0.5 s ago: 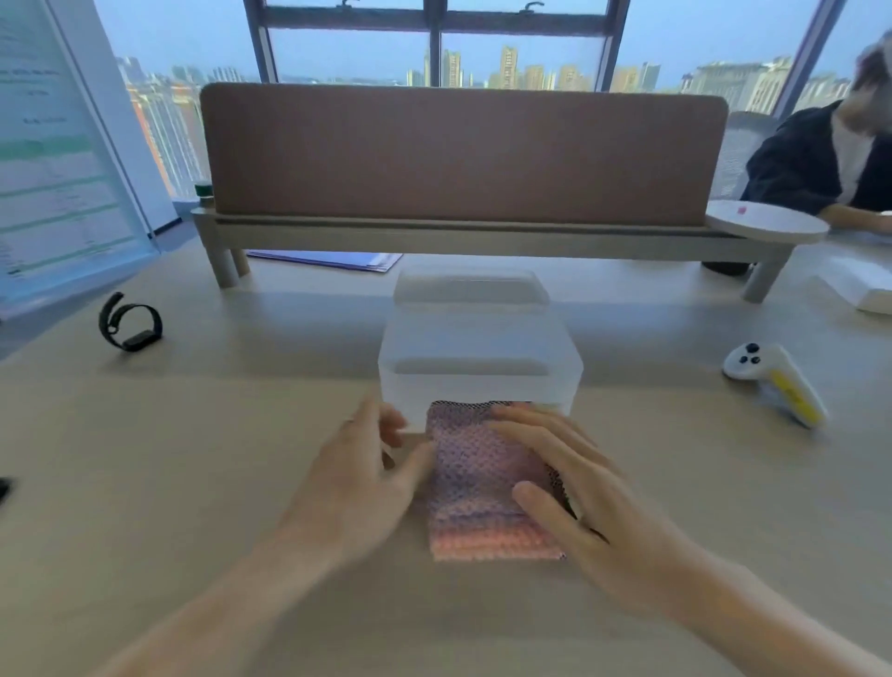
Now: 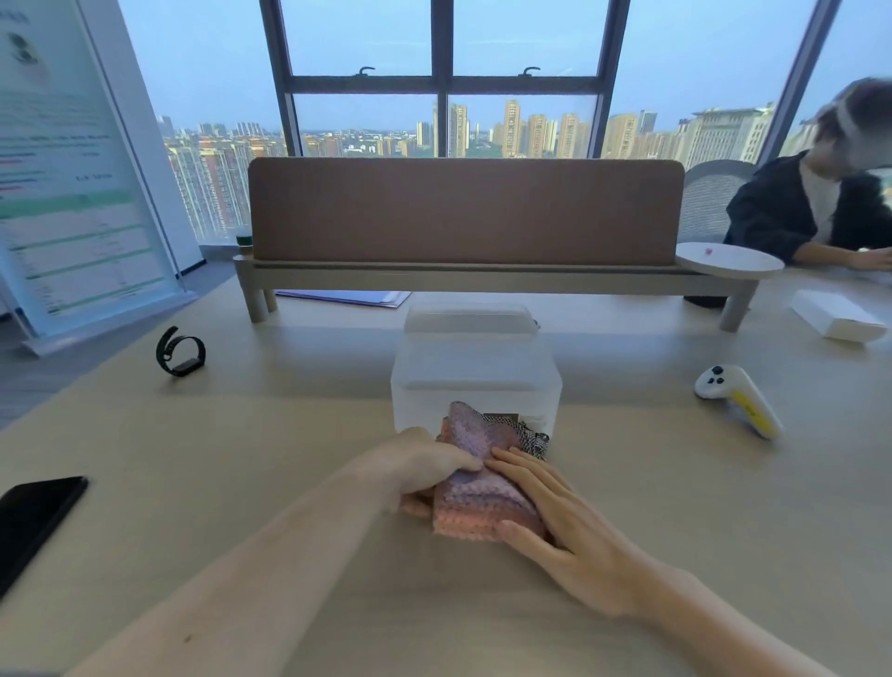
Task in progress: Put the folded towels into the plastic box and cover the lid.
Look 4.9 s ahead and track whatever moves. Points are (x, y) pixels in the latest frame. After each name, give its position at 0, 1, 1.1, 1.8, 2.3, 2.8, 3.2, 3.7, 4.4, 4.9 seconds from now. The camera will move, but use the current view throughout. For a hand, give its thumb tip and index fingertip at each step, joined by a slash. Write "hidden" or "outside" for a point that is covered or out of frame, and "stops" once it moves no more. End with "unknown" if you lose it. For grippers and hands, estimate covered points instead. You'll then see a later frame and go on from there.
stack of folded pink and purple towels: (482, 477) (518, 296) (498, 297) (471, 362) (474, 368) (476, 371) (467, 367) (440, 373) stops
translucent plastic box lid: (470, 320) (470, 320) (470, 320) (470, 320) (470, 320) (470, 320) (470, 320) (470, 320) (467, 301) (469, 303)
left hand: (486, 467)/(467, 476) (490, 281)/(497, 286) (475, 287)/(481, 293) (449, 365)/(418, 348) (452, 368)/(428, 339) (469, 404)/(472, 362) (472, 379)/(476, 348) (415, 347)/(405, 333) (386, 280)/(402, 301) (356, 282)/(405, 299)
right hand: (498, 521)/(486, 458) (576, 247)/(515, 285) (521, 264)/(502, 292) (479, 370)/(507, 330) (489, 376)/(504, 305) (494, 382)/(512, 379) (492, 381)/(492, 369) (463, 383)/(459, 355) (538, 285)/(533, 298) (577, 293)/(542, 300)

